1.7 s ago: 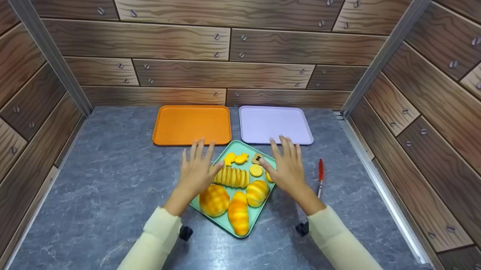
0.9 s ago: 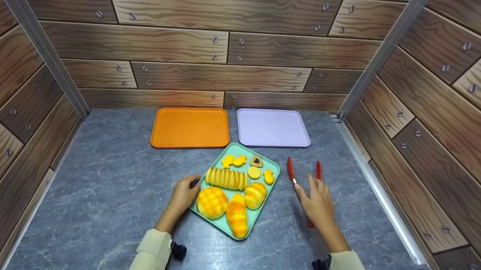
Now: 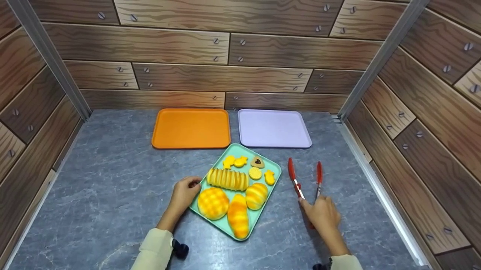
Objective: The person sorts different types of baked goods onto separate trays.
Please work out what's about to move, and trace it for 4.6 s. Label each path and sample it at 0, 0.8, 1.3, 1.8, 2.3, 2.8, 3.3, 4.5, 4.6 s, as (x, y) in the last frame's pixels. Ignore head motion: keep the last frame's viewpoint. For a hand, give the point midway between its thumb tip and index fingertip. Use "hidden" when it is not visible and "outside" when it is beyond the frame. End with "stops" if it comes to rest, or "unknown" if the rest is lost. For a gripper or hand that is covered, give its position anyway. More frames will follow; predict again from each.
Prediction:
red-tipped metal tongs: (308, 189) (312, 184) (313, 182) (308, 184) (300, 188) (296, 192) (293, 185) (290, 180) (290, 180)
right hand: (314, 205) (320, 195) (322, 194) (319, 194) (313, 197) (308, 200) (305, 193) stops

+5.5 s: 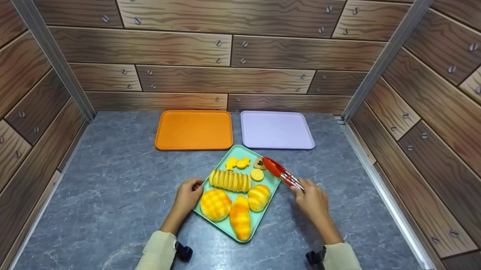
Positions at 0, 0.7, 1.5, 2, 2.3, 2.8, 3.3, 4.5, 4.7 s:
red-tipped metal tongs: (285, 175) (270, 162) (248, 148) (236, 144) (236, 143) (246, 143) (265, 154) (289, 178) (287, 178)
yellow fish-shaped cookie: (271, 165) (256, 153) (236, 139) (228, 138) stops
right hand: (300, 185) (284, 173) (263, 156) (251, 153) (253, 153) (261, 151) (279, 161) (304, 186) (303, 187)

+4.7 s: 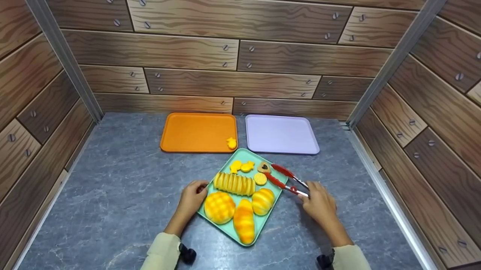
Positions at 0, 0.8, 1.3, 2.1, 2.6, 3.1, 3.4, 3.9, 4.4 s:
red-tipped metal tongs: (292, 183) (286, 181) (286, 181) (273, 169) (262, 163) (250, 157) (243, 151) (232, 149) (239, 151)
brown heart cookie with dark center: (265, 167) (265, 167) (265, 168) (251, 154) (239, 149) (229, 145) (223, 141) (214, 140) (213, 142)
right hand: (307, 192) (301, 188) (300, 189) (286, 177) (275, 171) (264, 163) (257, 158) (248, 154) (254, 157)

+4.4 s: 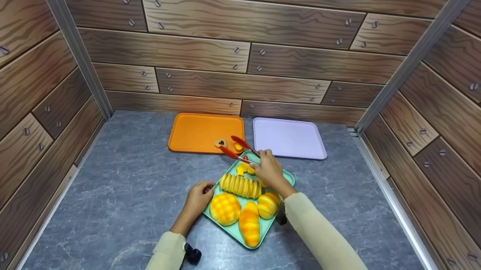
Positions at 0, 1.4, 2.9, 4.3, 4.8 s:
red-tipped metal tongs: (246, 153) (293, 185) (293, 186) (275, 163) (268, 154)
round yellow cookie: (263, 182) (263, 182) (266, 176) (250, 149) (244, 139)
right hand: (260, 160) (309, 190) (308, 191) (289, 171) (280, 162)

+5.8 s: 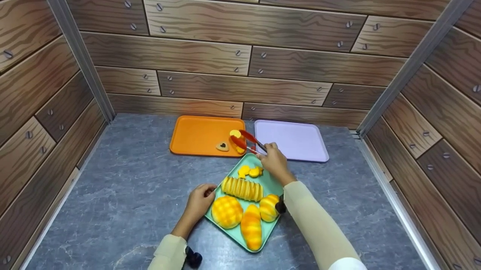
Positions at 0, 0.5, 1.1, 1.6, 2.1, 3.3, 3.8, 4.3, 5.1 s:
red-tipped metal tongs: (253, 145) (252, 144) (259, 150) (274, 168) (283, 180) (282, 181) (283, 178) (274, 166) (250, 153)
yellow fish-shaped cookie: (256, 172) (256, 172) (256, 172) (256, 172) (256, 172) (257, 171) (258, 165) (248, 155) (226, 143)
right hand: (267, 155) (265, 153) (273, 159) (288, 175) (298, 185) (297, 187) (297, 184) (288, 174) (265, 161)

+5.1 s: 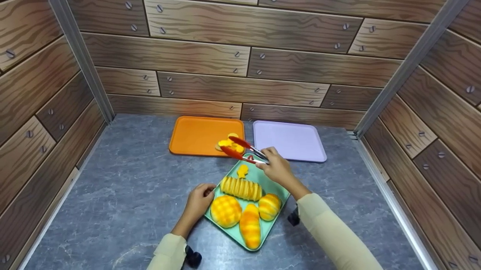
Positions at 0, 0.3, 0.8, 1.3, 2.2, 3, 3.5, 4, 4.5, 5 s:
red-tipped metal tongs: (249, 153) (237, 153) (228, 150) (222, 152) (242, 155) (268, 176) stops
yellow fish-shaped cookie: (225, 143) (214, 144) (209, 142) (203, 143) stops
right hand: (264, 160) (252, 159) (243, 158) (237, 156) (256, 162) (283, 180) stops

